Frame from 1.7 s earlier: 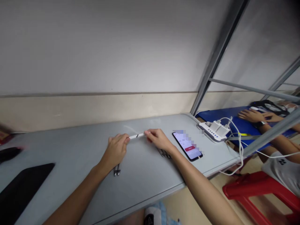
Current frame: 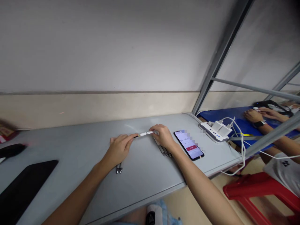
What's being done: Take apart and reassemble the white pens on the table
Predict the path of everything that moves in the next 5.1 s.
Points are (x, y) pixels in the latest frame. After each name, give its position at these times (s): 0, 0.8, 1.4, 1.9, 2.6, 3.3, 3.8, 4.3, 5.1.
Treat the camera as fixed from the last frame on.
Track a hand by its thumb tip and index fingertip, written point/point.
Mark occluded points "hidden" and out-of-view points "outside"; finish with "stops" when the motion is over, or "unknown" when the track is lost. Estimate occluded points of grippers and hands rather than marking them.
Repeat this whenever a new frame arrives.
white pen: (145, 134) (143, 136) (142, 137) (140, 136) (140, 137) (139, 138) (137, 138) (159, 132) (159, 132)
left hand: (132, 140)/(138, 137) (134, 140)/(136, 140) (134, 140)/(135, 142) (133, 140)/(135, 142) (133, 141)/(135, 142) (132, 141)/(133, 144) (126, 143)/(128, 147) (130, 140)/(131, 138) (128, 142)/(128, 141)
right hand: (153, 134)/(149, 132) (148, 136)/(145, 135) (148, 133)/(149, 142) (147, 137)/(146, 135) (148, 135)/(149, 141) (146, 138)/(146, 140) (143, 140)/(144, 140) (160, 120)/(157, 119) (159, 120)/(158, 118)

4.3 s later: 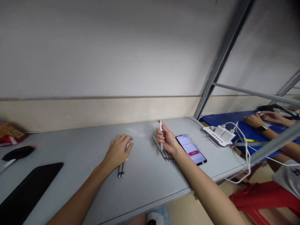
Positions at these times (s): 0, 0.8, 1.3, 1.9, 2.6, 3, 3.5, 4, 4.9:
white pen: (161, 136) (161, 136) (161, 137) (161, 137) (160, 136) (161, 136) (156, 144) (158, 149) hidden
white pen: (125, 160) (125, 160) (125, 160) (125, 160) (125, 160) (125, 160) (125, 160) (125, 160) (135, 153)
left hand: (133, 143)/(133, 142) (131, 146)/(130, 145) (132, 146)/(132, 145) (133, 147)/(133, 146) (133, 148)/(134, 146) (133, 148)/(134, 146) (132, 148)/(134, 146) (132, 149)/(134, 146) (140, 146)/(138, 143)
right hand: (162, 124)/(159, 123) (161, 124)/(160, 122) (161, 125)/(159, 123) (160, 125)/(159, 124) (161, 125)/(159, 122) (161, 124)/(159, 123) (151, 135)/(149, 134) (151, 141)/(151, 135) (141, 151)/(137, 144)

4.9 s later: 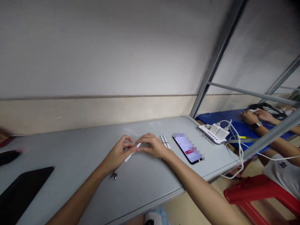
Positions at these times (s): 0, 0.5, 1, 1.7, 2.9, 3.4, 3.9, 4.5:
white pen: (131, 154) (138, 140) (137, 141) (138, 142) (143, 137) (142, 138) (139, 141) (139, 141)
left hand: (137, 147)/(135, 143) (131, 144)/(133, 144) (127, 144)/(128, 149) (131, 144)/(130, 148) (129, 144)/(135, 140) (129, 144)/(133, 142) (132, 145)/(132, 149) (132, 145)/(133, 146)
right hand: (138, 151)/(134, 145) (146, 135)/(148, 145) (145, 138)/(147, 146) (146, 139)/(146, 144) (152, 137)/(148, 136) (151, 136)/(146, 135) (145, 140)/(142, 137) (146, 140)/(147, 140)

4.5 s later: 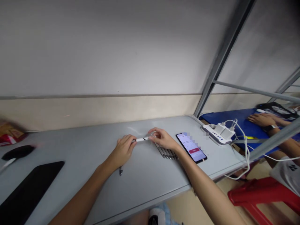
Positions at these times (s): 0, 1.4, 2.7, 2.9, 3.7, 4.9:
white pen: (143, 139) (143, 140) (165, 132) (165, 134) (163, 134) (154, 146)
left hand: (136, 142)/(138, 143) (135, 143)/(136, 147) (130, 140)/(127, 140) (127, 141)/(125, 141) (128, 144)/(125, 142) (130, 144)/(127, 143)
right hand: (150, 138)/(151, 138) (150, 139)/(151, 144) (164, 122)/(164, 118) (163, 122)/(162, 118) (163, 123)/(162, 121) (151, 146)/(150, 138)

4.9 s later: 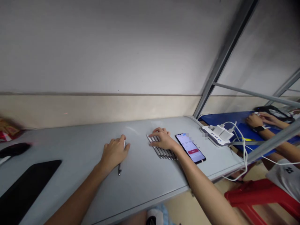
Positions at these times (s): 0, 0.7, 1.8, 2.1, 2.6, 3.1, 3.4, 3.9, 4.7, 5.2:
white pen: (122, 157) (122, 157) (141, 137) (142, 140) (142, 138) (143, 139) (146, 135) (144, 138) (144, 138) (144, 136)
left hand: (129, 144)/(126, 142) (126, 148)/(127, 143) (134, 140)/(132, 148) (135, 141)/(133, 147) (135, 142)/(135, 145) (134, 141)/(133, 147) (133, 141)/(138, 138) (135, 142)/(137, 144) (136, 140)/(137, 140) (131, 135)/(132, 142)
right hand: (150, 146)/(149, 138) (157, 133)/(153, 129) (150, 137)/(148, 136) (150, 138)/(150, 140) (150, 137)/(148, 138) (152, 140)/(149, 138) (157, 135)/(153, 135) (151, 139)/(147, 137) (151, 136)/(149, 140) (152, 135)/(150, 134)

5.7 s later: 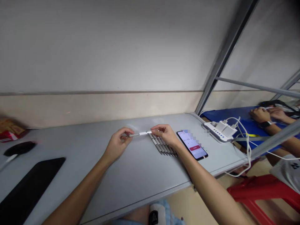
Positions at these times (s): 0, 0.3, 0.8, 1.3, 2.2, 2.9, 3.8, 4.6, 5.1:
white pen: (145, 133) (145, 133) (143, 137) (143, 136) (162, 130) (150, 138) (151, 142) hidden hidden
bunch of white pens: (165, 147) (165, 147) (165, 147) (165, 147) (165, 147) (165, 147) (165, 147) (149, 146) (135, 155)
left hand: (134, 137)/(133, 134) (135, 136)/(135, 143) (137, 142)/(137, 146) (132, 140)/(135, 144) (137, 140)/(137, 145) (130, 140)/(130, 144) (131, 141)/(131, 143) (131, 140)/(132, 143) (130, 139)/(131, 140)
right hand: (152, 132)/(151, 131) (152, 133)/(150, 132) (150, 135)/(146, 134) (150, 134)/(150, 140) (162, 121)/(160, 115) (146, 135)/(145, 128) (149, 141)/(151, 134) (151, 142)/(156, 131) (146, 150)/(143, 139)

